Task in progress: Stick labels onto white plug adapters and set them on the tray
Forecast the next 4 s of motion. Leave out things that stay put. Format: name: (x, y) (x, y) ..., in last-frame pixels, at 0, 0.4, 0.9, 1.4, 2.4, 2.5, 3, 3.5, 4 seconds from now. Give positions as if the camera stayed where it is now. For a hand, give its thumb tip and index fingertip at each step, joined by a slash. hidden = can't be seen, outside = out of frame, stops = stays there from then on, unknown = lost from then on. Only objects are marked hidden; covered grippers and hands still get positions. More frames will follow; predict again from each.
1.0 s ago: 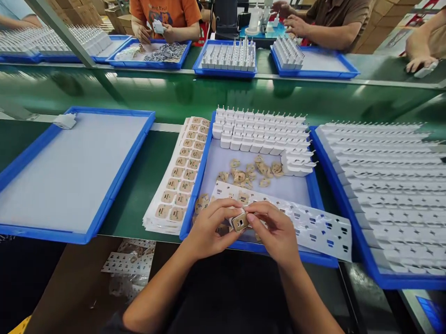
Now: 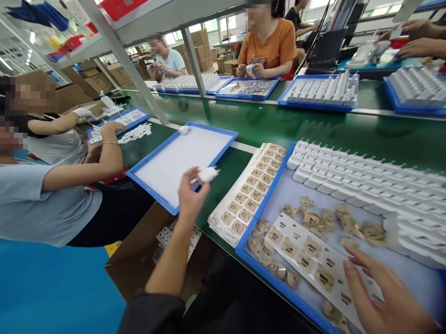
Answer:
white plug adapter: (207, 174) (181, 176) (185, 178) stops
white plug adapter: (300, 175) (300, 175) (300, 175) (300, 175) (300, 175) (303, 179) (316, 263) (313, 268) (313, 272)
white label backing strip: (382, 310) (381, 313) (381, 326) (378, 325) (359, 297) (360, 297) (356, 295) stops
tan label sticker: hidden hidden hidden hidden hidden hidden (345, 322) (329, 314) (322, 279)
left hand: (207, 185)/(199, 172) (184, 181)/(175, 172) (305, 245)/(309, 225) (322, 253)/(312, 257) (304, 184)/(310, 176) (308, 192)/(308, 183) (309, 257)/(316, 246) (317, 289)/(324, 257) (320, 293)/(328, 263)

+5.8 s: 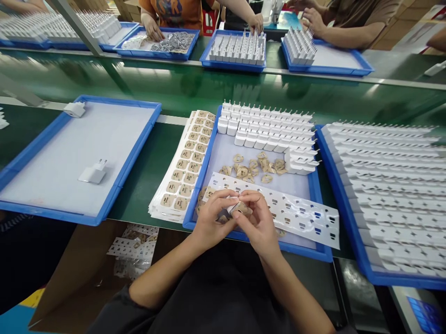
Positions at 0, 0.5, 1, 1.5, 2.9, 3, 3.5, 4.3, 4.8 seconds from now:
white plug adapter: (236, 210) (234, 212) (235, 212) (238, 214) (96, 177) stops
white label backing strip: (274, 209) (274, 209) (274, 209) (274, 209) (279, 210) (278, 215) (282, 214) (285, 216) (286, 212)
left hand: (239, 215)/(240, 203) (242, 218)/(240, 204) (242, 219)/(240, 205) (243, 220)/(244, 206) (109, 179)/(89, 176) (118, 177)/(100, 170) (217, 182)/(216, 188) (225, 190)/(222, 195) (227, 199)/(222, 205)
right hand: (239, 209)/(240, 202) (242, 206)/(241, 204) (243, 205)/(241, 206) (245, 210)/(244, 205) (258, 191)/(256, 184) (259, 191)/(255, 185) (266, 191)/(260, 182) (227, 205)/(220, 205) (230, 203)/(226, 203)

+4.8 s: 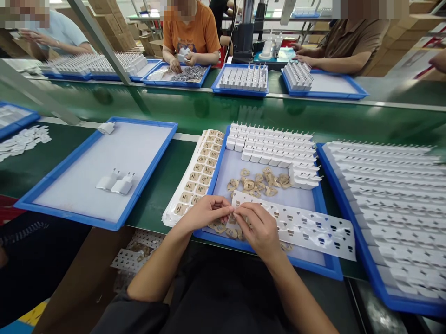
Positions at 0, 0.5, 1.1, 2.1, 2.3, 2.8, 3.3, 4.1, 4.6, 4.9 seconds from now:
white plug adapter: (246, 155) (246, 155) (244, 152) (249, 211) (247, 213) (248, 218) stops
tan label sticker: hidden (236, 216) (248, 216) (252, 228) (251, 230) (251, 220) (251, 219) (250, 217) (249, 218) (246, 219)
left hand: (236, 209)/(231, 215) (233, 204)/(227, 212) (243, 157)/(248, 145) (244, 216)/(249, 199) (247, 224)/(250, 202) (249, 228)/(252, 208) (249, 229)/(252, 208) (248, 227)/(251, 207) stops
right hand: (239, 213)/(235, 213) (244, 221)/(241, 223) (255, 221)/(250, 221) (261, 222)/(262, 223) (260, 221)/(260, 222) (260, 212)/(260, 214) (260, 212)/(259, 213) (258, 211)/(259, 213) (255, 212)/(257, 213) (249, 215)/(255, 206)

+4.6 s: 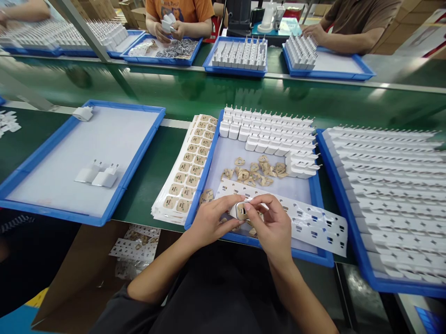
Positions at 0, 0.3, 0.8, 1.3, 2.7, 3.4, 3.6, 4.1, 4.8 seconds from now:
white plug adapter: (239, 211) (237, 210) (236, 213) (235, 214) (237, 213) (218, 192) (136, 163) (92, 182) (90, 182)
white label backing strip: (281, 216) (281, 216) (281, 216) (281, 216) (281, 216) (281, 216) (281, 216) (279, 218) (277, 227)
left hand: (241, 219)/(245, 200) (239, 217)/(243, 199) (238, 219)/(240, 203) (237, 217)/(239, 206) (239, 221)/(239, 205) (220, 199)/(215, 180) (146, 172)/(130, 160) (106, 185)/(80, 179) (233, 200)/(229, 187)
right hand: (248, 205)/(250, 206) (242, 208)/(248, 198) (244, 209)/(239, 203) (243, 208)/(240, 207) (246, 206)/(241, 203) (277, 183)/(277, 168) (269, 185)/(268, 171) (258, 194)/(253, 189) (246, 204)/(239, 197)

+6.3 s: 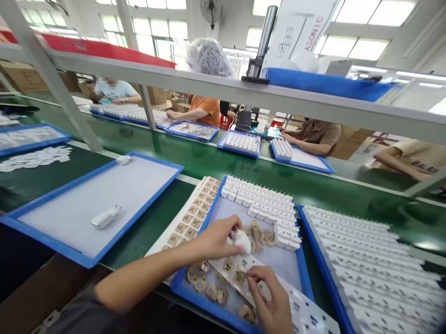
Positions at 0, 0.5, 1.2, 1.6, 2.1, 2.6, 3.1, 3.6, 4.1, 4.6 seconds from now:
white plug adapter: (241, 242) (233, 258) (226, 265) (226, 266) (226, 267) (225, 266) (224, 267) stops
tan label sticker: (240, 276) (234, 275) (230, 266) (229, 266) (227, 266) stops
left hand: (241, 250)/(240, 231) (227, 259)/(231, 252) (228, 279)/(228, 253) (228, 280)/(228, 254) (228, 278)/(228, 255) (226, 276)/(225, 255) (225, 279)/(219, 259) (225, 278)/(222, 263) (225, 279)/(222, 266) (222, 276)/(220, 264)
right hand: (251, 277)/(248, 279) (241, 268)/(239, 266) (237, 261)/(238, 261) (236, 261)/(237, 262) (232, 260)/(234, 261) (229, 261)/(232, 253) (231, 262)/(228, 256) (231, 261)/(227, 259) (231, 264)/(227, 260) (221, 271)/(225, 258)

